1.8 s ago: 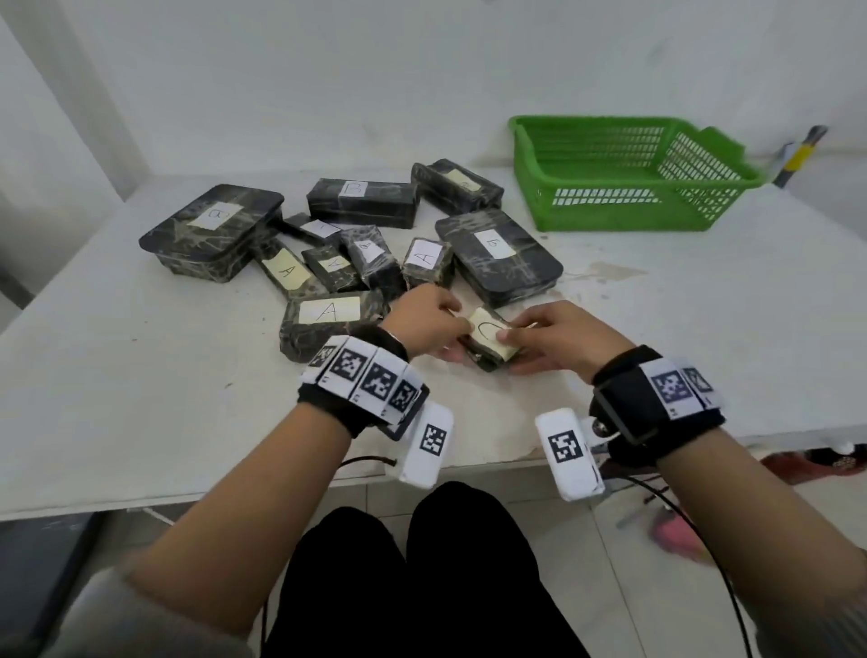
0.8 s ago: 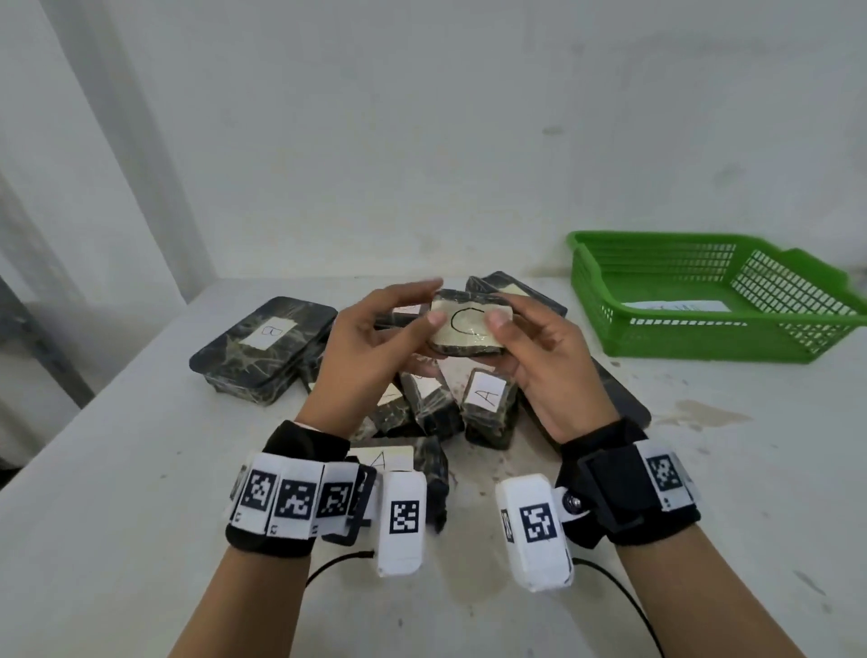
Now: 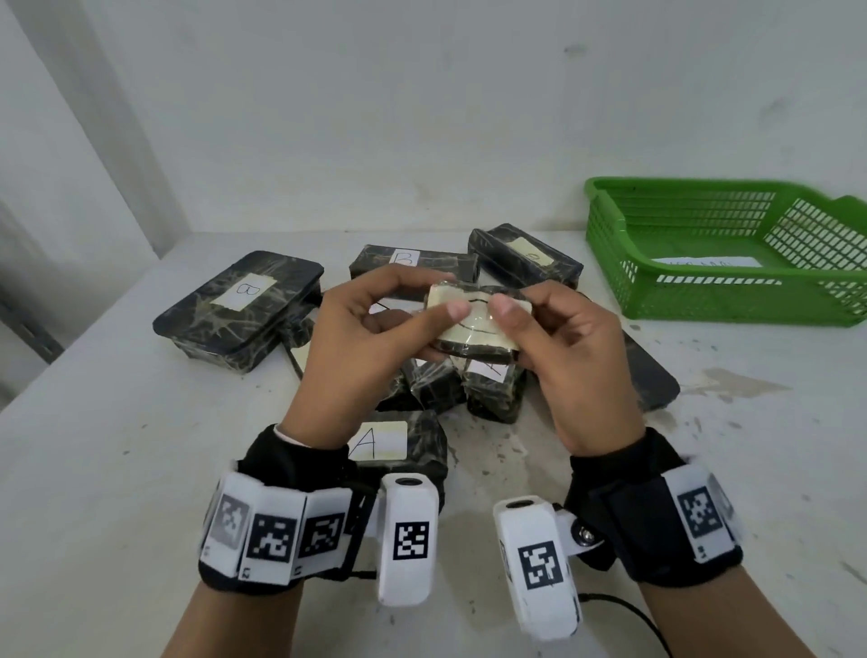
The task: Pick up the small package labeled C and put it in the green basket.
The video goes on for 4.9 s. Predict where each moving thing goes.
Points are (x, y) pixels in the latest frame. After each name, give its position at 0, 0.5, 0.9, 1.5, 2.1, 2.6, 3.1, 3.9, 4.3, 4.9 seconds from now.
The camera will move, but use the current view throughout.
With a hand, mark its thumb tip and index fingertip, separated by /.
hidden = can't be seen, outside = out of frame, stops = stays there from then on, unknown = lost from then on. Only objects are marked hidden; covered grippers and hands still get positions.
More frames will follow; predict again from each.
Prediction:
small dark package labeled C: (478, 322) (482, 320) (480, 307) (482, 309) (479, 323) (476, 292) (471, 296) (479, 298) (475, 309) (489, 315)
left hand: (459, 305)/(452, 287) (463, 321)/(455, 280) (466, 329)/(450, 272) (465, 322)/(453, 276) (457, 320)/(446, 297) (442, 290)/(431, 274) (456, 303)/(429, 284) (461, 301)/(444, 295) (452, 289)/(448, 299) (463, 312)/(458, 294)
right hand: (498, 292)/(493, 308) (498, 296)/(499, 305) (493, 312)/(496, 282) (489, 314)/(493, 282) (501, 297)/(491, 300) (489, 321)/(489, 284) (500, 311)/(489, 277) (488, 314)/(483, 286) (496, 314)/(486, 299) (518, 291)/(496, 301)

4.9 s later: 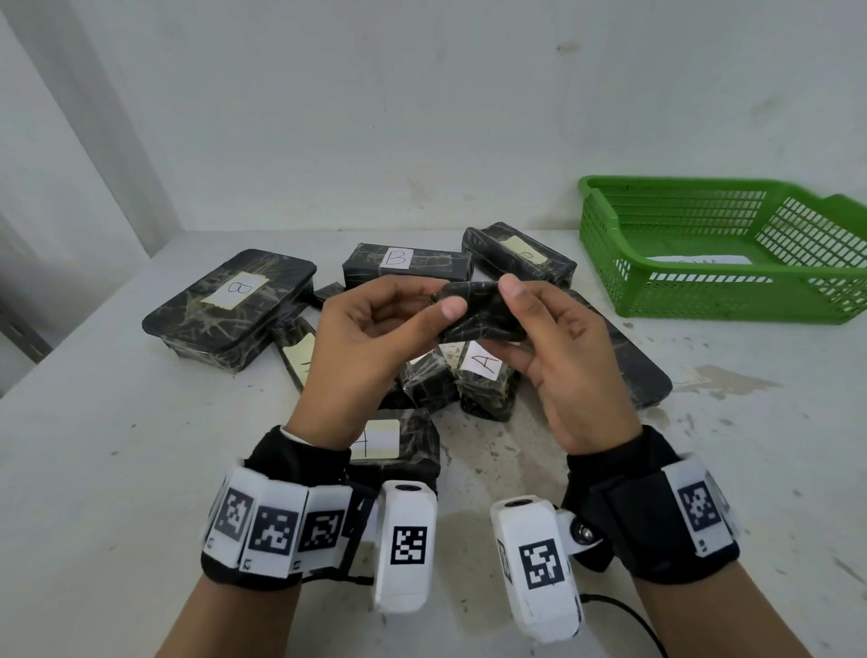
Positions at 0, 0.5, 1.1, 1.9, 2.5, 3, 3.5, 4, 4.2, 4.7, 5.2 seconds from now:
small dark package labeled C: (481, 311) (486, 314) (484, 294) (462, 293) (460, 305) (461, 308) (468, 317) (477, 323) (484, 326) (467, 316) (461, 307)
left hand: (455, 308)/(450, 290) (473, 343)/(466, 297) (470, 320)/(454, 279) (451, 300)/(440, 262) (437, 298)/(443, 285) (440, 305)/(444, 290) (444, 310)/(447, 308) (464, 309)/(458, 319) (481, 335)/(463, 327) (456, 319)/(450, 314) (442, 305)/(440, 296)
right hand: (510, 286)/(488, 297) (510, 290)/(492, 307) (497, 301)/(491, 290) (493, 310)/(489, 265) (477, 329)/(477, 271) (481, 321)/(481, 275) (497, 300)/(488, 293) (501, 293)/(494, 299) (500, 299)/(499, 304) (475, 318)/(484, 293) (514, 282)/(500, 257)

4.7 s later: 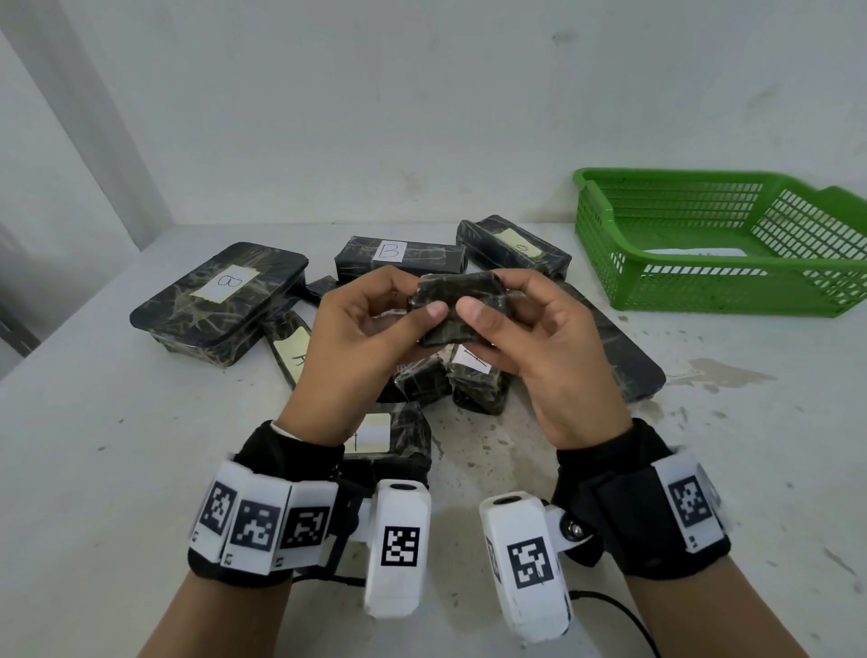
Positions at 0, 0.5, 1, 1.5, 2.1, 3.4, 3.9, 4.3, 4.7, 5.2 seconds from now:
small dark package labeled C: (458, 308) (451, 298) (460, 288) (460, 293) (453, 301) (462, 314) (458, 295) (448, 298) (462, 304) (462, 306)
left hand: (446, 311)/(440, 305) (432, 297)/(430, 288) (435, 287)/(447, 274) (433, 296)/(444, 257) (432, 298)/(436, 266) (453, 303)/(446, 296) (428, 285)/(428, 272) (449, 308)/(431, 262) (440, 306)/(439, 264) (452, 300)/(444, 279)
right hand: (465, 310)/(475, 285) (504, 273)/(492, 248) (492, 290)/(494, 266) (488, 293)/(488, 261) (479, 297)/(475, 275) (488, 297)/(484, 296) (513, 278)/(489, 266) (484, 298)/(478, 273) (490, 292)/(459, 284) (490, 288)/(459, 287)

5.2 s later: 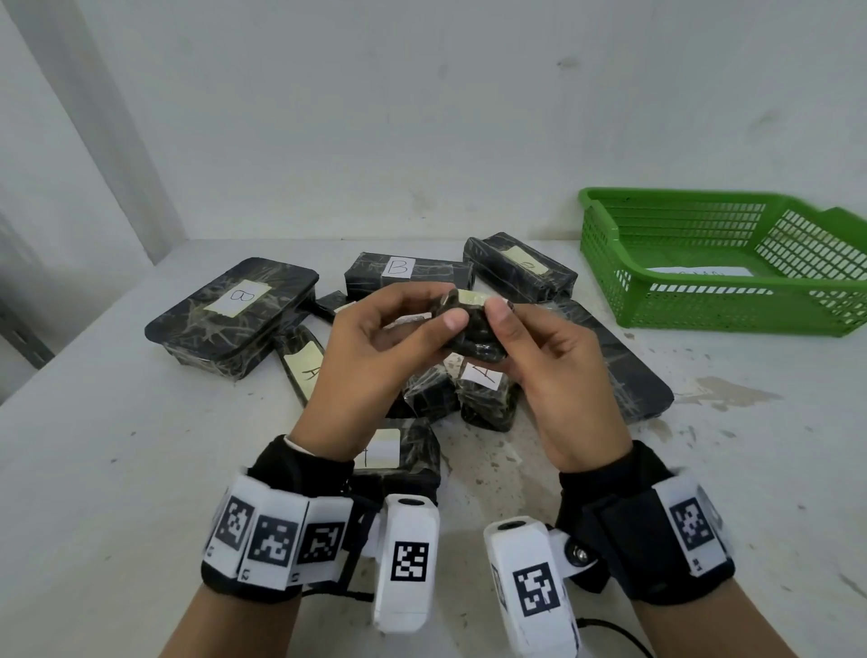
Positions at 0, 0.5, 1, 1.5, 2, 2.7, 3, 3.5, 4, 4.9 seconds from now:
left hand: (464, 318)/(455, 297) (451, 313)/(449, 296) (455, 310)/(450, 293) (455, 334)/(454, 290) (431, 323)/(428, 257) (475, 321)/(461, 286) (461, 331)/(462, 300) (463, 320)/(455, 323) (443, 305)/(439, 329) (438, 317)/(454, 306)
right hand: (500, 307)/(470, 305) (493, 314)/(466, 302) (485, 312)/(470, 304) (488, 311)/(471, 301) (484, 325)/(493, 280) (500, 311)/(488, 290) (506, 309)/(489, 296) (494, 313)/(481, 303) (477, 330)/(467, 294) (517, 295)/(509, 274)

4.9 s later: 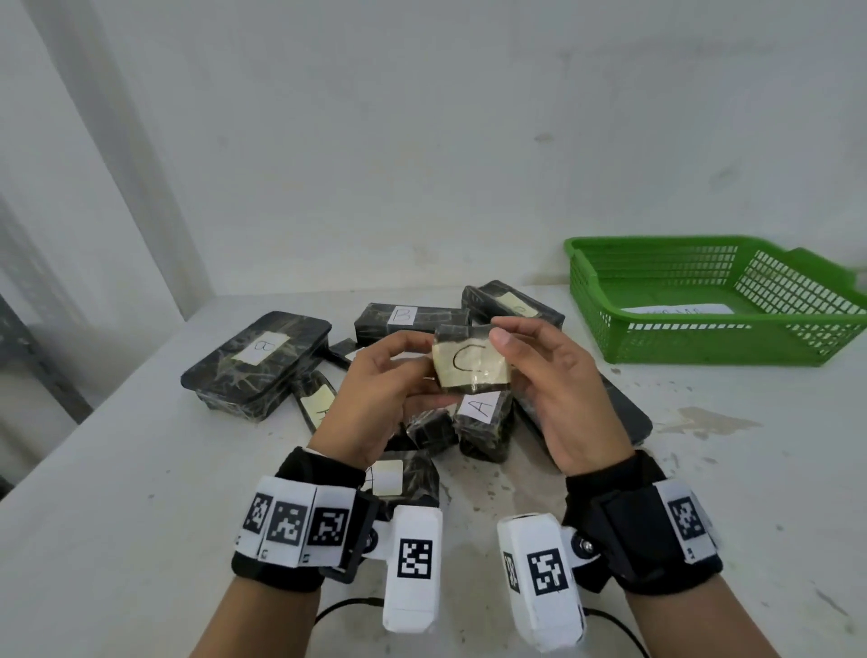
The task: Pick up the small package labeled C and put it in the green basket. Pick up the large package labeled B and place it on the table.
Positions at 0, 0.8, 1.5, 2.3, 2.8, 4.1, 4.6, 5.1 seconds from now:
small dark package labeled C: (471, 360) (690, 283) (618, 242) (595, 294) (595, 295) (614, 289) stops
large flat black package labeled B: (623, 410) (623, 410) (623, 410) (623, 410) (623, 410) (576, 388) (487, 353) (486, 345)
left hand: (433, 359)/(446, 349) (627, 314)/(606, 308) (606, 301)/(601, 280) (615, 313)/(596, 270) (619, 311)/(599, 270) (537, 345)/(526, 333) (424, 323)/(413, 328) (438, 343)/(409, 312)
right hand: (495, 340)/(491, 321) (742, 271)/(732, 266) (633, 232)/(628, 238) (608, 282)/(616, 284) (611, 284)/(623, 286) (635, 407)/(641, 411) (563, 355)/(557, 334) (558, 356)/(569, 302)

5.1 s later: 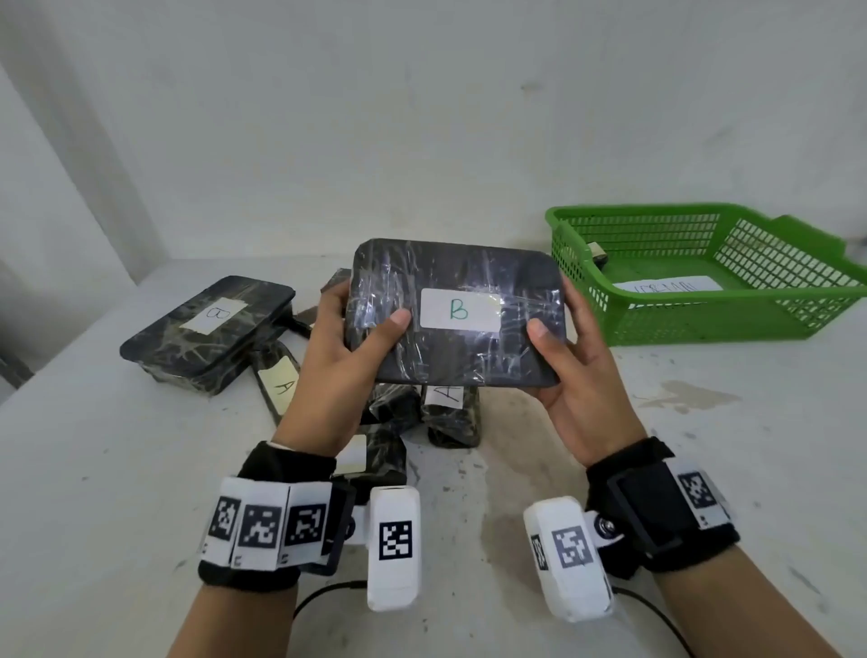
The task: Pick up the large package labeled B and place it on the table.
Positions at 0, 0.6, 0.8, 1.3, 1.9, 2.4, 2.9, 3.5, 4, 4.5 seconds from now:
large flat black package labeled B: (457, 313) (461, 315) (462, 314) (455, 321) (460, 345) (467, 360) (471, 360) (465, 343) (460, 312) (459, 298)
left hand: (402, 311)/(373, 277) (415, 298)/(401, 286) (402, 307)/(403, 290) (371, 280)/(386, 289) (393, 291)/(403, 302) (424, 319)/(425, 328) (438, 336)/(428, 334) (428, 347)/(418, 336) (407, 343)/(396, 310) (405, 347)/(399, 298)
right hand: (536, 327)/(550, 267) (510, 340)/(525, 294) (519, 343)/(522, 292) (517, 342)/(512, 291) (533, 312)/(515, 292) (527, 316)/(515, 316) (507, 328)/(514, 309) (501, 349)/(510, 308) (520, 340)/(518, 301) (535, 334)/(523, 283)

